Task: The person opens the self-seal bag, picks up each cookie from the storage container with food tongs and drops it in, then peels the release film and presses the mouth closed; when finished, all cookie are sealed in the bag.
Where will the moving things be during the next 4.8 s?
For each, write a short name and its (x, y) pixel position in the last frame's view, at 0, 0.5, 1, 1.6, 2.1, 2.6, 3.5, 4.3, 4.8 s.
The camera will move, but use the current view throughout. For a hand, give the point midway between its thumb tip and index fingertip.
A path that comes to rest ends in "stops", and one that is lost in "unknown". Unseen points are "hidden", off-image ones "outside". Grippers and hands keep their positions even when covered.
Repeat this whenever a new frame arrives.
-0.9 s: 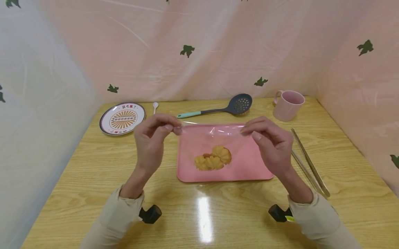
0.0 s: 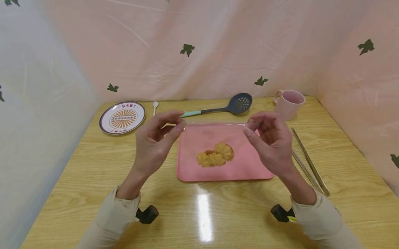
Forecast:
clear self-seal bag with cookies: (215, 145) (215, 144) (214, 145) (208, 145) (206, 149) (208, 151) (204, 148) stops
left hand: (183, 121) (185, 117) (187, 123) (195, 122) (203, 127) (208, 131) (198, 130) (185, 126) (179, 126)
right hand: (249, 124) (244, 125) (245, 130) (241, 137) (216, 134) (210, 142) (221, 144) (237, 151) (238, 150)

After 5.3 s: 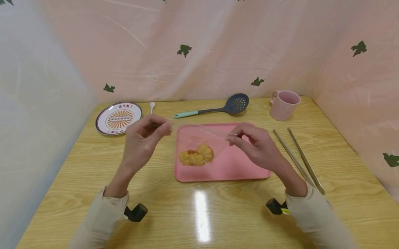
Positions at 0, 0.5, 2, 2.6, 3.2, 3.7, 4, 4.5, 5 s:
clear self-seal bag with cookies: (198, 145) (184, 146) (148, 167) (149, 160) (150, 157) stops
left hand: (169, 126) (155, 131) (117, 150) (122, 140) (129, 135) (134, 133) (135, 134) (135, 134) (133, 132)
right hand: (230, 142) (215, 141) (175, 160) (172, 143) (173, 137) (174, 137) (174, 137) (175, 137) (180, 136)

